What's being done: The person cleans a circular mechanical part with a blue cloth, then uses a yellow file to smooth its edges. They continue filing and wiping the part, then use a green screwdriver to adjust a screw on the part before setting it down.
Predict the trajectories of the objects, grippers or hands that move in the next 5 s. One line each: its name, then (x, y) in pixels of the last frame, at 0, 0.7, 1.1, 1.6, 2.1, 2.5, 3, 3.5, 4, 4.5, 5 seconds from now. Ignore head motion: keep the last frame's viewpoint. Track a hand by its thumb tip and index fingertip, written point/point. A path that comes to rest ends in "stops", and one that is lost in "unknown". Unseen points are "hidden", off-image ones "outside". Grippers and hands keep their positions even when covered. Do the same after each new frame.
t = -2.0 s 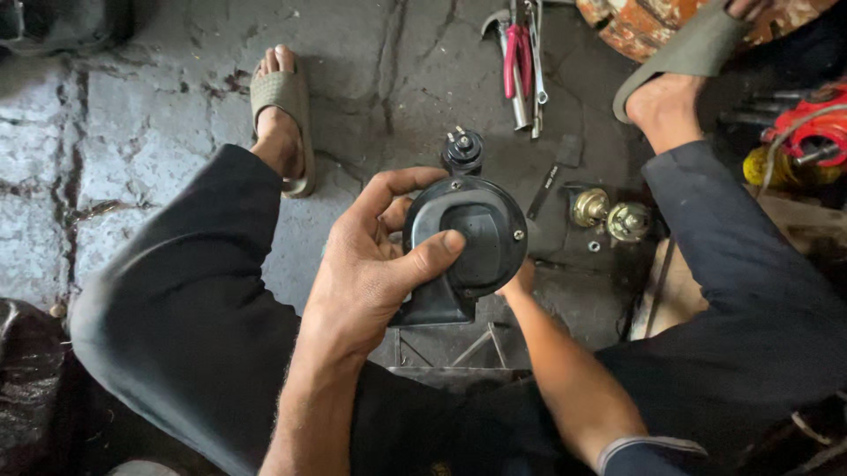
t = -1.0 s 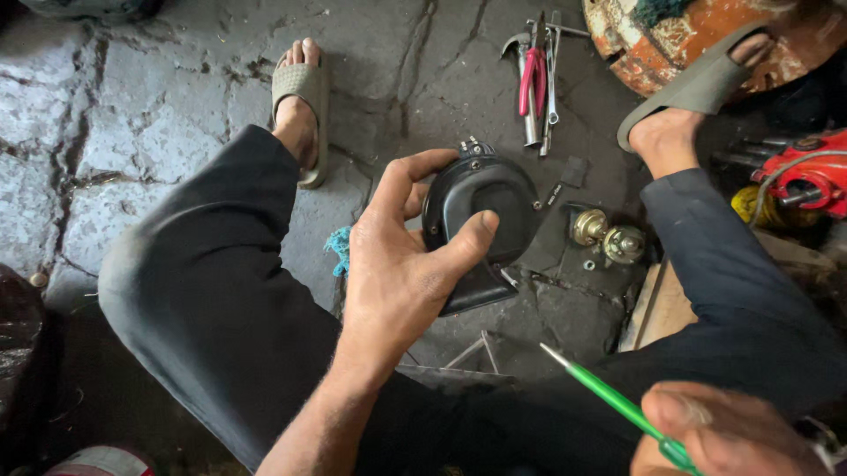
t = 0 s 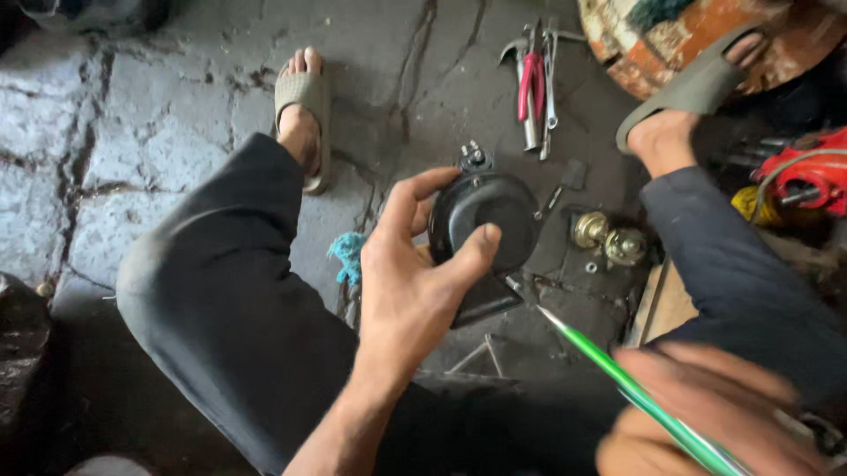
black plastic horn housing: (482, 238) (481, 248) (484, 254) (487, 255) (480, 257) (481, 258) (479, 258) (475, 260) (480, 270) stops
green screwdriver: (642, 397) (606, 362) (705, 346) (708, 344) (612, 259) (622, 274) (620, 276) (606, 271) (597, 271) (587, 276) (576, 280)
left hand: (492, 230)/(454, 172) (486, 244)/(451, 185) (494, 250)/(457, 190) (495, 253)/(460, 191) (491, 255)/(456, 198) (489, 256)/(451, 200) (489, 256)/(453, 200) (488, 260)/(450, 204) (492, 267)/(460, 212) stops
right hand: (570, 342)/(561, 302) (637, 415)/(704, 356) (721, 397)/(804, 342) (704, 349)/(779, 291) (608, 272)/(702, 216) (620, 268)/(702, 234) (616, 264)/(699, 238) (603, 266)/(678, 230) (588, 280)/(639, 244) (571, 273)/(614, 229) (575, 280)/(611, 236)

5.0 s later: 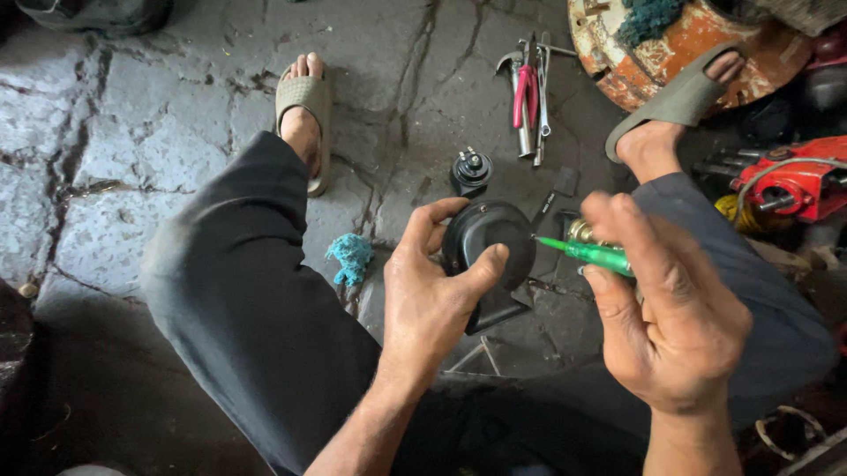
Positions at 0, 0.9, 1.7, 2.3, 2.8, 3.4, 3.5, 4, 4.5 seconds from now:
black plastic horn housing: (488, 255) (489, 257) (491, 256) (489, 257) (498, 263) (501, 263) (505, 264) (512, 269) (514, 268)
green screwdriver: (593, 254) (597, 242) (599, 249) (592, 244) (604, 249) (640, 259) (633, 251) (605, 244) (606, 241)
left hand: (503, 249)/(469, 202) (503, 254)/(469, 207) (504, 253)/(470, 206) (505, 251)/(471, 205) (511, 262)/(477, 215) (518, 267)/(482, 214) (522, 269)/(486, 216) (537, 278)/(498, 221) (539, 276)/(502, 221)
right hand: (591, 255)/(627, 209) (582, 250)/(632, 191) (589, 249)/(620, 200) (592, 251)/(614, 212) (577, 246)/(615, 201) (663, 250)/(703, 229) (659, 246)/(699, 232) (623, 238)/(663, 220) (625, 239)/(676, 209)

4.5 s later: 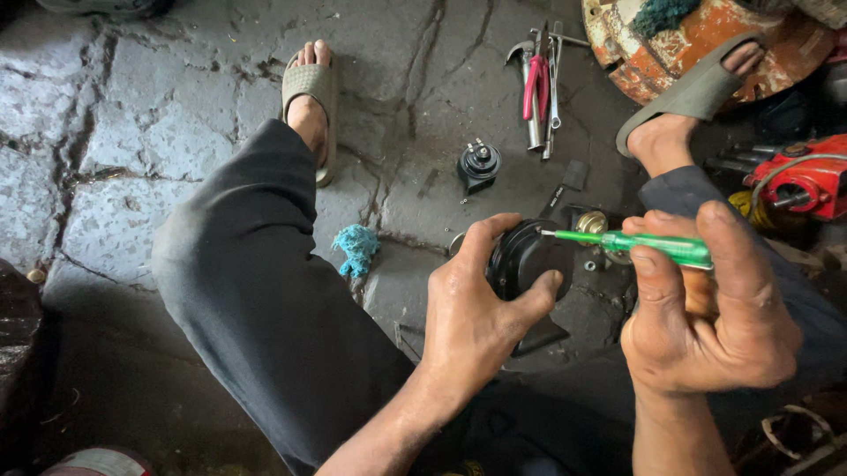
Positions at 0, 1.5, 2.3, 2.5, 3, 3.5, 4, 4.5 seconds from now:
black plastic horn housing: (529, 268) (537, 277) (533, 277) (534, 276) (529, 277) (531, 275) (450, 230) (469, 241)
green screwdriver: (629, 243) (635, 259) (620, 262) (614, 263) (617, 256) (602, 260) (534, 245) (503, 293)
left hand: (556, 277)/(518, 220) (557, 286)/(521, 226) (556, 289)/(519, 229) (556, 287)/(521, 228) (552, 284)/(515, 228) (556, 289)/(519, 234) (468, 226)/(434, 195) (488, 223)/(459, 193)
right hand: (648, 241)/(704, 213) (655, 264)/(712, 241) (608, 264)/(669, 244) (621, 261)/(654, 244) (609, 264)/(660, 224) (601, 262)/(652, 224) (534, 198)/(537, 171) (496, 209)/(509, 177)

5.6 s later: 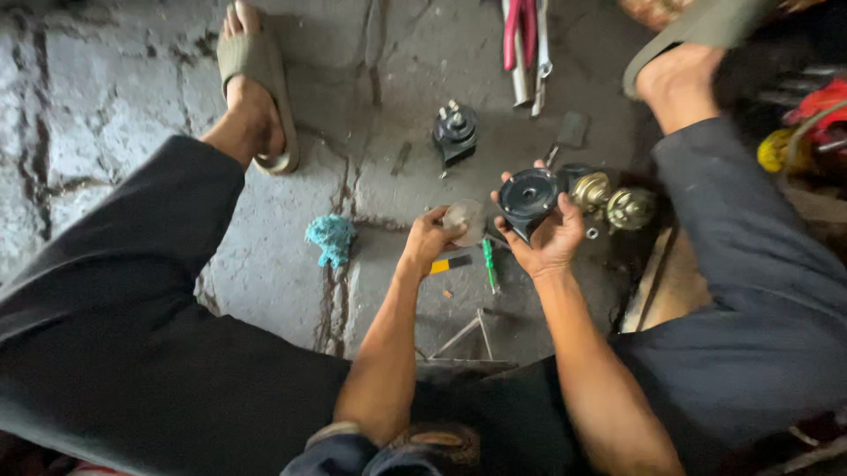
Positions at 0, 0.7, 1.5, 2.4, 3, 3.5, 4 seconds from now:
black plastic horn housing: (528, 198) (640, 219) (425, 187) (453, 181) (455, 167) (451, 173) (421, 192)
thin metal diaphragm disc: (463, 222) (490, 184) (472, 178) (482, 178) (498, 183) (499, 184) (502, 171)
left hand: (489, 207)/(476, 183) (440, 248)/(448, 133) (311, 167)/(355, 101) (309, 185)/(369, 126) (346, 185)/(394, 133) (355, 184)/(401, 136) (360, 187)/(385, 131)
right hand: (573, 140)/(531, 100) (761, 241)/(664, 132) (438, 276)/(459, 73) (457, 246)/(481, 90) (455, 228)/(495, 81) (444, 228)/(481, 87) (418, 258)/(422, 121)

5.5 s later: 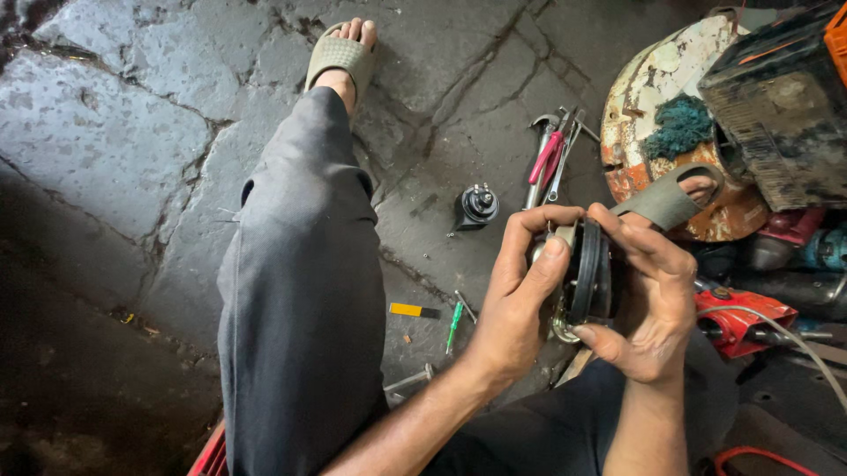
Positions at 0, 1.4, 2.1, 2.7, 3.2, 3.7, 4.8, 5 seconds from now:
black plastic horn housing: (592, 274) (577, 263) (570, 261) (586, 256) (596, 272) (580, 263) (561, 269) (555, 265)
brass-coloured horn body: (548, 251) (548, 244) hidden hidden (589, 303) (576, 288) (561, 269) (567, 270)
left hand: (557, 242)/(573, 219) (537, 234)/(560, 213) (532, 230)/(553, 212) (544, 231)/(562, 198) (597, 313)/(613, 255) (579, 283)/(580, 237) (541, 250)/(560, 220) (495, 235)/(559, 222)
right hand: (573, 326)/(634, 237) (560, 315)/(605, 232) (560, 309)/(594, 227) (565, 278)/(598, 227) (638, 309)/(608, 257) (621, 284)/(651, 241) (527, 282)/(595, 237) (531, 290)/(604, 238)

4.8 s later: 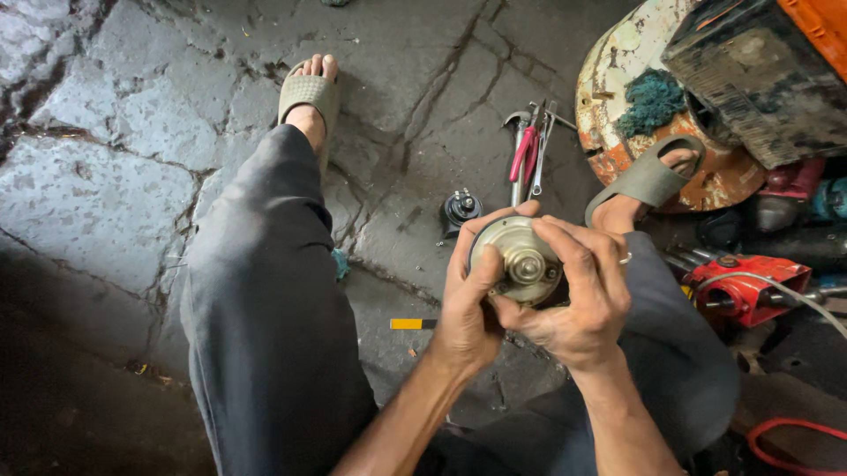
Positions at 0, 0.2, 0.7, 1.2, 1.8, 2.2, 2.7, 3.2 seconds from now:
black plastic horn housing: (517, 262) (513, 259) (504, 266) (491, 260) (482, 263) (483, 263) (486, 266) (479, 263)
brass-coloured horn body: (517, 262) (524, 262) (507, 261) (495, 257) (483, 260) (483, 262) (489, 266) (523, 276)
left hand: (489, 247)/(513, 214) (448, 239)/(512, 216) (430, 231)/(499, 214) (421, 225)/(483, 211) (421, 229)/(473, 219) stops
right hand: (489, 280)/(545, 225) (490, 288)/(553, 225) (484, 283)/(536, 228) (466, 294)/(521, 223) (465, 283)/(507, 230) (464, 297)/(511, 232) (469, 296)/(517, 237) (500, 306)/(545, 238)

